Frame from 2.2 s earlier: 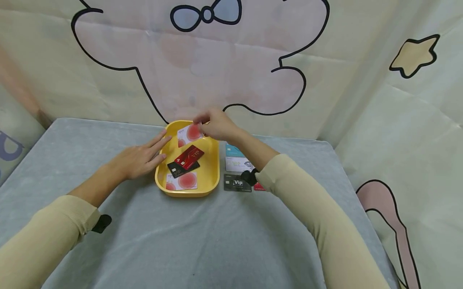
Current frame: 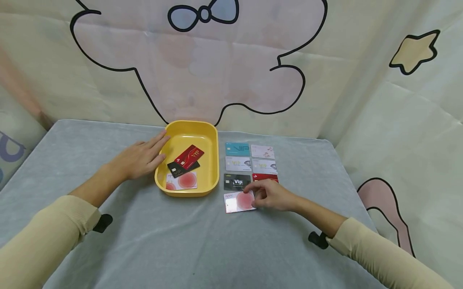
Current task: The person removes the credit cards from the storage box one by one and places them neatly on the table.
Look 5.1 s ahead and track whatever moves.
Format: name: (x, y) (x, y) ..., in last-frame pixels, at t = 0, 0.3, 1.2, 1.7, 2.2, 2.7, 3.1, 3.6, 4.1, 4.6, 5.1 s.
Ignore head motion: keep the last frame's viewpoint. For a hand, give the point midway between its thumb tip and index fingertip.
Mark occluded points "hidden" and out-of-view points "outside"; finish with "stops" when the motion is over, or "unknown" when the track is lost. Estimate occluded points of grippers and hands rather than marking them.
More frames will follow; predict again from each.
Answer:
red VIP card: (190, 157) (190, 157) (190, 157) (190, 157) (190, 157) (189, 157) (189, 157) (188, 158) (184, 167) (178, 177) (179, 179)
black VIP card: (180, 169) (180, 169) (180, 169) (180, 169) (180, 169) (180, 169) (180, 169) (180, 169) (180, 169) (188, 173) (186, 179)
right hand: (250, 200) (249, 202) (227, 149) (206, 143) (194, 141) (190, 144) (191, 144) (191, 146) (189, 150) (184, 157) (182, 161)

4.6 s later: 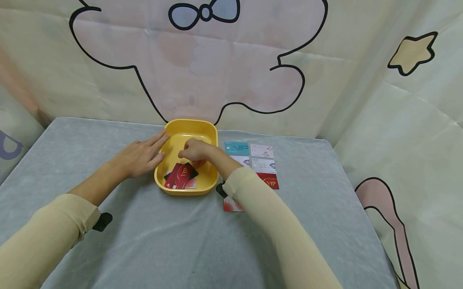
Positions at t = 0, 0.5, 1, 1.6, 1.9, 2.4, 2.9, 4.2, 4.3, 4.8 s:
red VIP card: (178, 176) (178, 178) (179, 177) (178, 177) (178, 175) (181, 175) (190, 173) (248, 182) (252, 186) (264, 194)
right hand: (184, 156) (182, 160) (180, 160) (182, 163) (183, 166) (188, 167) (195, 167) (257, 176) (260, 179) (274, 190)

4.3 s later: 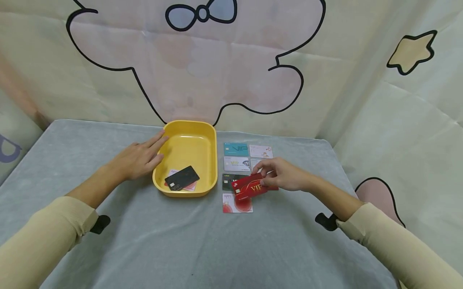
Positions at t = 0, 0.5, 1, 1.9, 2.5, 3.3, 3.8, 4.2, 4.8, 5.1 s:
red VIP card: (250, 187) (262, 196) (269, 199) (267, 200) (265, 204) stops
right hand: (259, 180) (273, 191) (280, 195) (278, 195) (258, 168) (208, 147) (197, 155) (190, 162) (186, 165) (182, 165)

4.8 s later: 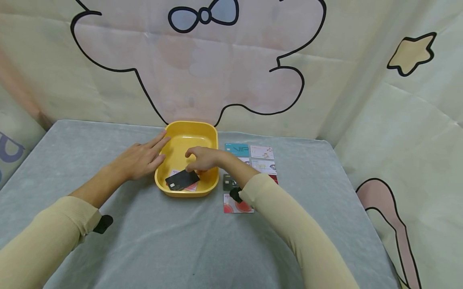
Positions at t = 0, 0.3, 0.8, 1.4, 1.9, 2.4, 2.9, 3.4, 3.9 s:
black VIP card: (182, 180) (180, 181) (180, 181) (180, 180) (178, 179) (188, 167) (210, 174) (231, 206) (241, 223)
right hand: (187, 165) (184, 166) (183, 166) (185, 167) (188, 171) (200, 160) (225, 166) (244, 197) (253, 215)

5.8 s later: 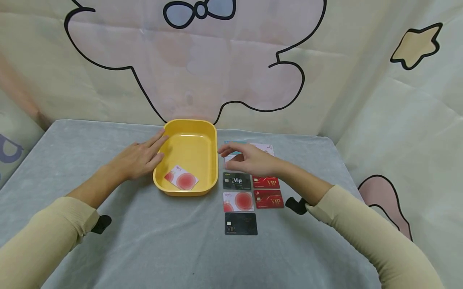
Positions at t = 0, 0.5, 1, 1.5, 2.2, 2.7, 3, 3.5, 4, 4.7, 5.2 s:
white card with red circles: (182, 178) (182, 178) (182, 178) (180, 178) (178, 180) (173, 178) (169, 177) (164, 177) (162, 175) (168, 172) (178, 166)
right hand: (223, 161) (195, 162) (184, 160) (180, 166) (177, 172) (173, 180) (170, 180) (163, 180) (160, 182) (172, 180) (184, 166)

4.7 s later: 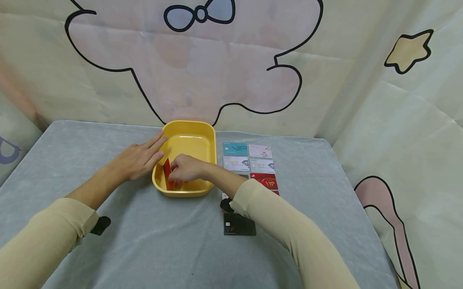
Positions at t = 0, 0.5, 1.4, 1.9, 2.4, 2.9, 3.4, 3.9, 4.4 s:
white card with red circles: (168, 173) (177, 167) (196, 153) (213, 154) (232, 153) (244, 156) (255, 159) (259, 162) (263, 164)
right hand: (172, 181) (183, 167) (208, 150) (223, 146) (242, 150) (255, 154) (268, 159) (270, 162) (275, 159)

